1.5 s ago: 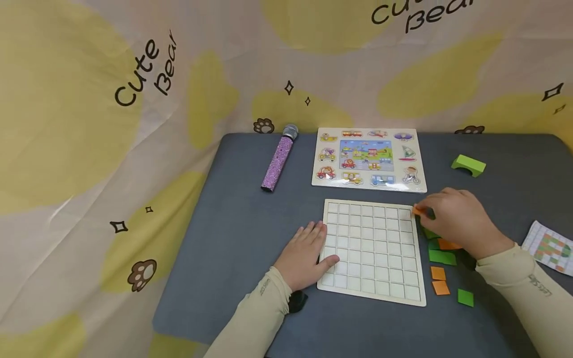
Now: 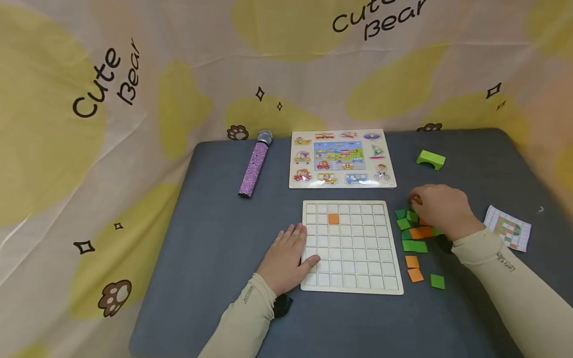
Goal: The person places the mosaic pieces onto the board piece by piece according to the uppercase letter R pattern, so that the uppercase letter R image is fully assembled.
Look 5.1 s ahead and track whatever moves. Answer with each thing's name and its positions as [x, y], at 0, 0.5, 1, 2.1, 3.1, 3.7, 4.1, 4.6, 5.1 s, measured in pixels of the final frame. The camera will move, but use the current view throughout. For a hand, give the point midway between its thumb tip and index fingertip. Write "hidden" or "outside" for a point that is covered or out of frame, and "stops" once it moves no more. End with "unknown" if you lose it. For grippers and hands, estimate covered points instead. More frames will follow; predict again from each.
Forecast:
orange square tile: [421, 197] [423, 197] [414, 195] hidden [408, 196] [410, 196] [412, 196] [377, 211] [354, 219]
green square tile: [415, 207] [415, 207] [415, 207] [392, 207] [342, 218] stops
right hand: [408, 203] [415, 202] [415, 206] [389, 213] [343, 226] [378, 213] [416, 206] [378, 215] [354, 227]

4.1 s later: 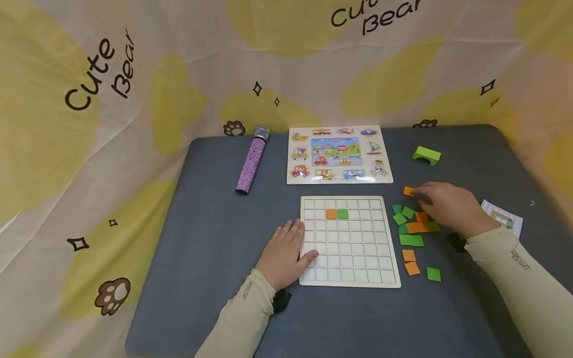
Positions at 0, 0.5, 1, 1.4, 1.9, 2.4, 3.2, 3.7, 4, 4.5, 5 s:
orange square tile: [408, 191] [375, 205] [353, 213] stops
dark green quarter-circle tile: [397, 208] [397, 208] [397, 208] [397, 208] [397, 208] [391, 203] [366, 216] stops
right hand: [413, 200] [376, 210] [353, 222] [356, 217] [403, 210] [389, 205] [363, 220] [360, 218] [378, 223] [424, 219] [404, 215]

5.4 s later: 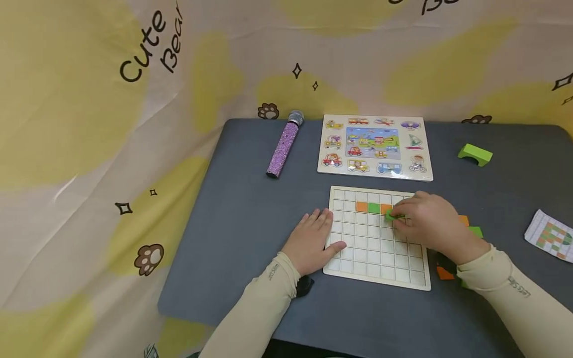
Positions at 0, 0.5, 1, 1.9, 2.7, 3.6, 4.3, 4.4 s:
green square tile: [390, 216] [360, 218] stops
orange square tile: [464, 220] [464, 220] [464, 220] [461, 218] [391, 226] [357, 227] stops
right hand: [391, 222] [359, 226] [368, 223] [459, 222] [390, 231] [357, 235] [455, 231] [457, 235]

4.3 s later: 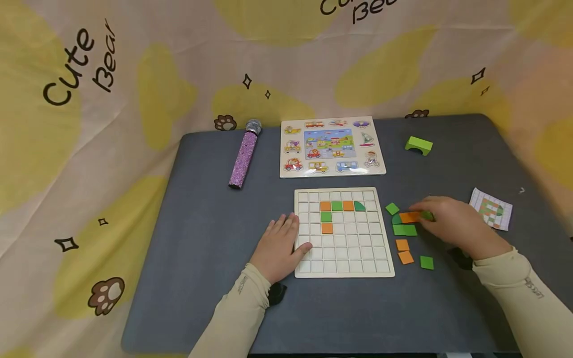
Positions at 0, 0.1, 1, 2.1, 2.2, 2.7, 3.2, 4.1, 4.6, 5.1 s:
green square tile: [427, 215] [427, 217] [375, 221] [339, 227] stops
orange square tile: [415, 217] [415, 217] hidden hidden hidden [415, 215] [370, 225] [351, 228] stops
right hand: [410, 217] [412, 221] [377, 229] [370, 219] [385, 212] [412, 217] [371, 230] [349, 234] [392, 211] [400, 216]

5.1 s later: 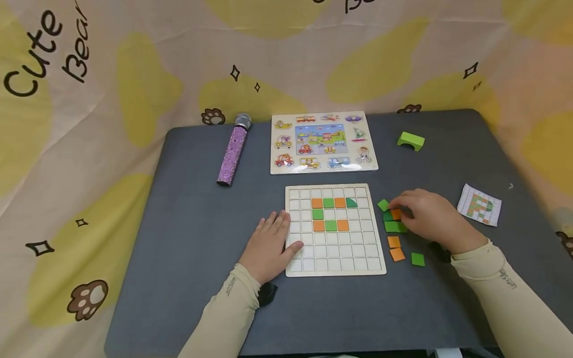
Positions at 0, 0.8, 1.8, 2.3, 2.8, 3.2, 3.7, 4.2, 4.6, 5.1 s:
dark green quarter-circle tile: [387, 216] [386, 217] [358, 224] stops
right hand: [392, 213] [385, 218] [355, 227] [358, 227] [355, 230] [353, 227] [353, 235] [358, 223] [399, 214] [379, 209]

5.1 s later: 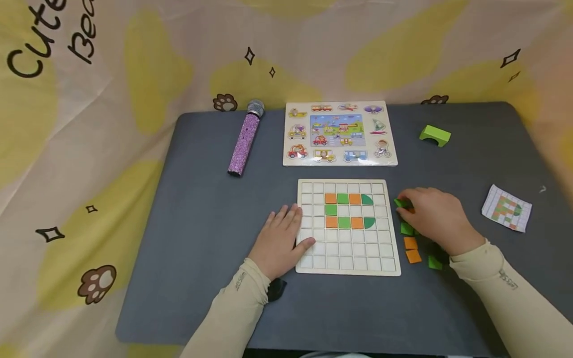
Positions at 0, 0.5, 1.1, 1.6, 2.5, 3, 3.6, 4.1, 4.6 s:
green square tile: [399, 203] [395, 203] [368, 210] stops
orange square tile: hidden hidden hidden hidden [417, 214] [415, 214] [414, 216] [408, 213] [364, 232]
right hand: [397, 209] [393, 209] [372, 219] [367, 219] [418, 218] [413, 217] [412, 221] [406, 221] [363, 237]

